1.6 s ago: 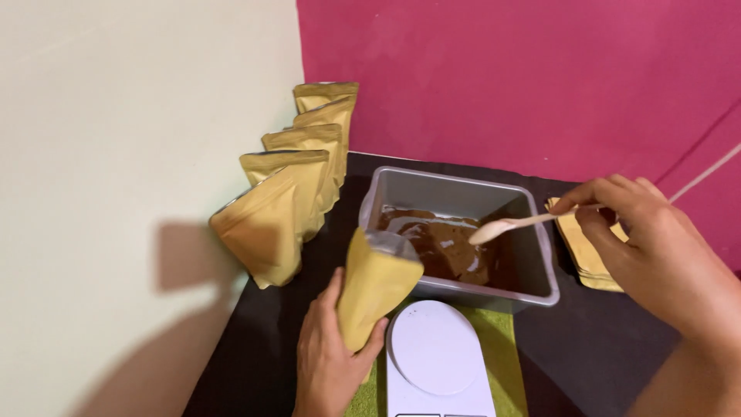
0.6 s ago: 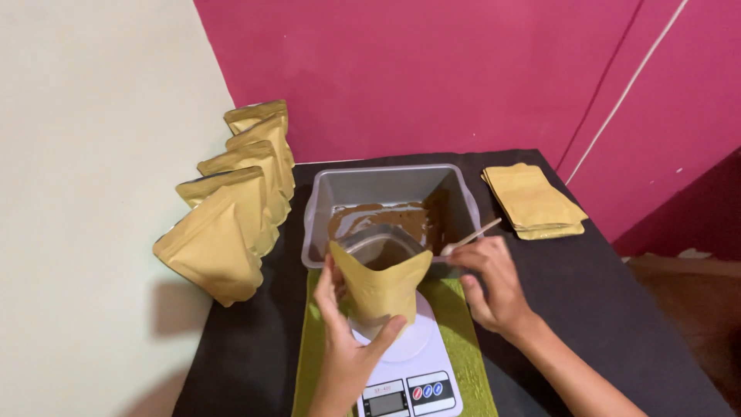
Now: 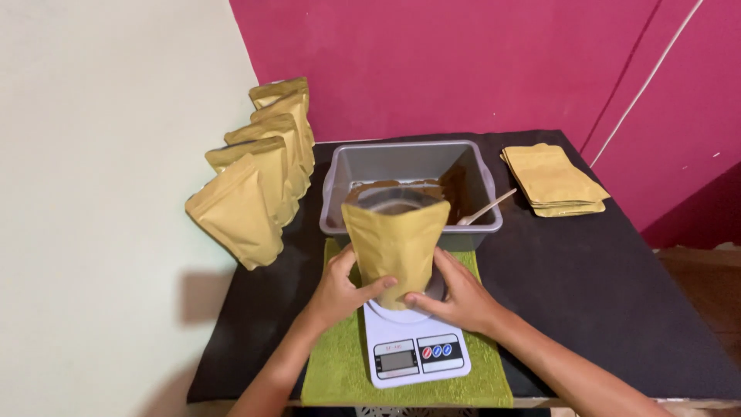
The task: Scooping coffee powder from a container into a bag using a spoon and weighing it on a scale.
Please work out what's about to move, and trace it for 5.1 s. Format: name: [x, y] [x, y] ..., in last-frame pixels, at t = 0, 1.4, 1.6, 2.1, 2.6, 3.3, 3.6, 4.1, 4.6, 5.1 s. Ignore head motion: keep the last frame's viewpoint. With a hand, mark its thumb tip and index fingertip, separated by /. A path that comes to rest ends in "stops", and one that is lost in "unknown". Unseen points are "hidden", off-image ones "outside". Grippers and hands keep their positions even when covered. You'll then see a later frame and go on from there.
left hand: [395, 284]/[382, 242] [388, 290]/[381, 257] [389, 289]/[382, 263] [387, 282]/[379, 264] [385, 255]/[375, 270] [348, 241]/[355, 257] [342, 238]/[350, 255] [338, 239]/[347, 252] [330, 239]/[342, 256] [326, 236]/[337, 251]
right hand: [403, 299]/[414, 243] [397, 288]/[405, 258] [395, 282]/[412, 263] [422, 258]/[426, 273] [414, 257]/[420, 269] [437, 239]/[427, 244] [442, 238]/[434, 259] [433, 239]/[426, 240] [391, 306]/[405, 238] [390, 297]/[396, 251]

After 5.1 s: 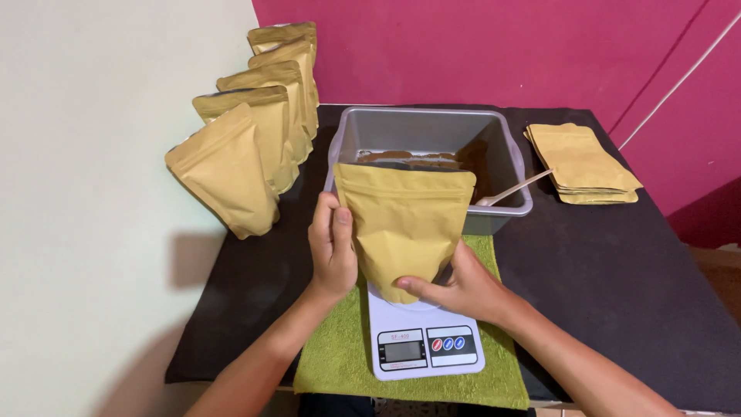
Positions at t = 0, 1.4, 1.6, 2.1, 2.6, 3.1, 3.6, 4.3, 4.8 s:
kraft paper stand-up pouch: [405, 229] [414, 225] [414, 229] [417, 214] [416, 220] [417, 231] [415, 233] [413, 241] [412, 238]
left hand: [336, 208]/[347, 226] [373, 216]/[369, 226] [383, 215]/[384, 208] [384, 177]/[384, 184] [419, 192]/[405, 193] [413, 194]/[404, 197] [413, 209]/[401, 199] [405, 210]/[399, 202] [378, 210]/[383, 222]
right hand: [404, 283]/[413, 231] [466, 226]/[464, 220] [468, 224]/[465, 209] [461, 170]/[458, 178] [415, 196]/[429, 184] [416, 201]/[428, 209] [423, 209]/[435, 210] [418, 215]/[429, 214] [443, 208]/[439, 216]

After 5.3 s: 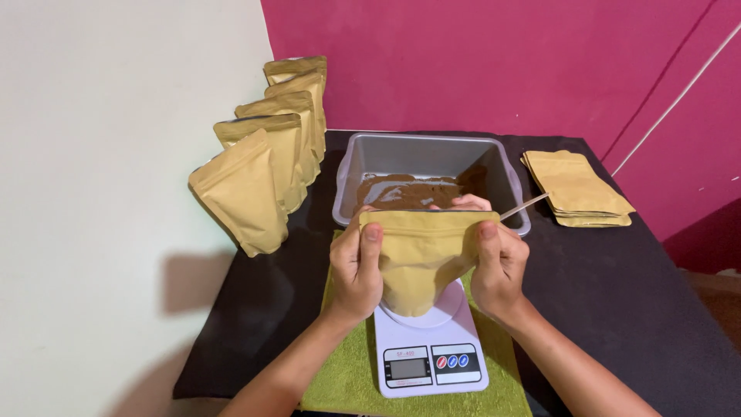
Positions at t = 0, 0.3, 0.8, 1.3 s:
kraft paper stand-up pouch: [421, 257] [413, 252] [329, 256] [333, 272]
left hand: [370, 218]/[396, 239] [369, 212]/[386, 239] [266, 253]/[289, 265] [346, 323]/[309, 277]
right hand: [489, 229]/[451, 252] [482, 237]/[447, 202] [420, 286]/[436, 229] [368, 389]/[435, 298]

